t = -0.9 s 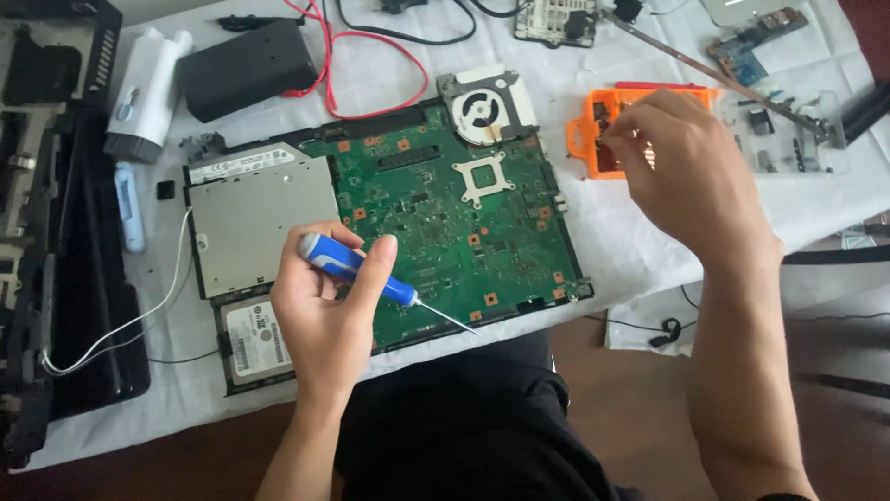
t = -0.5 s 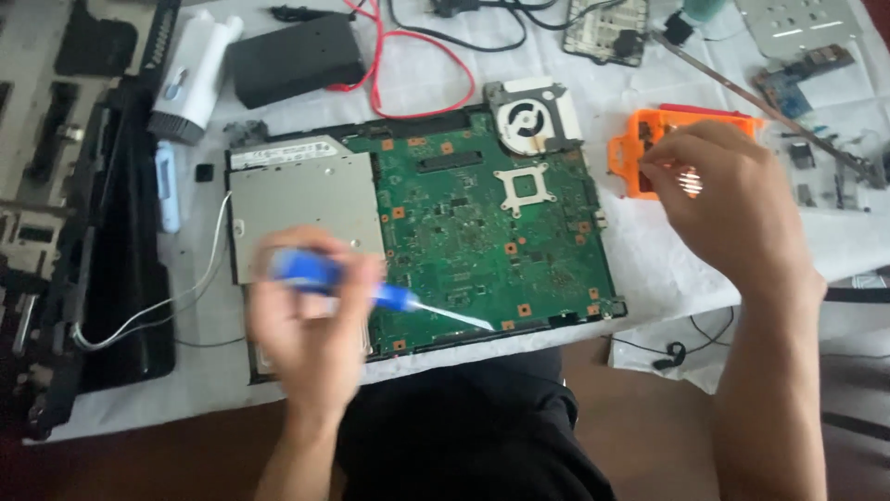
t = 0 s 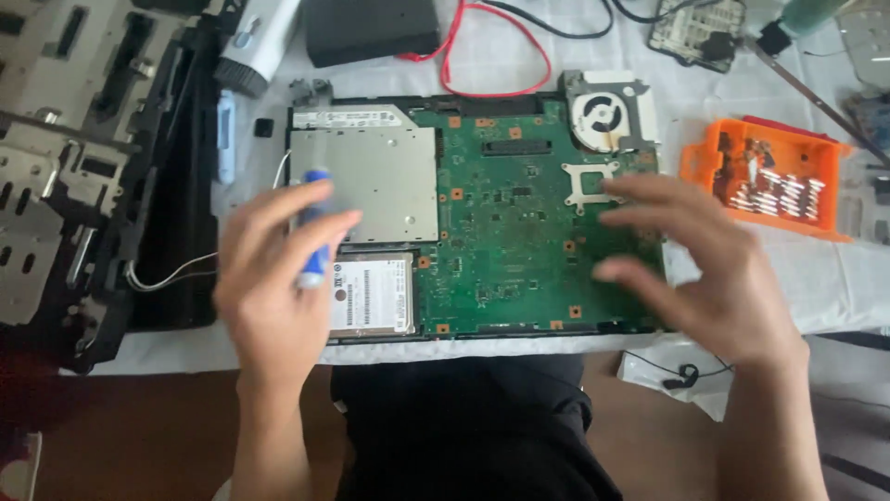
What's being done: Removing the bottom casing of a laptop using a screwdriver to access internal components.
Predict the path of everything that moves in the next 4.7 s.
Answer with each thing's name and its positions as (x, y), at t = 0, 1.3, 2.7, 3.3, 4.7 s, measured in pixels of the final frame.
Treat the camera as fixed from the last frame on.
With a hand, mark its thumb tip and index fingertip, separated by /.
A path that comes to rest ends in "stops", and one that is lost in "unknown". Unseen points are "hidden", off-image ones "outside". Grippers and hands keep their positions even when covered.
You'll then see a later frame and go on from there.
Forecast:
blue-handled screwdriver: (316, 216) (395, 200) (396, 185) (397, 183) (385, 180)
left hand: (341, 220)/(350, 213) (377, 243)/(413, 201) (405, 237)/(405, 204) (404, 236)/(407, 202) (394, 230)/(391, 192)
right hand: (601, 282)/(601, 217) (564, 326)/(578, 286) (644, 72)/(634, 63) (648, 61)/(643, 67) (662, 64)/(639, 42)

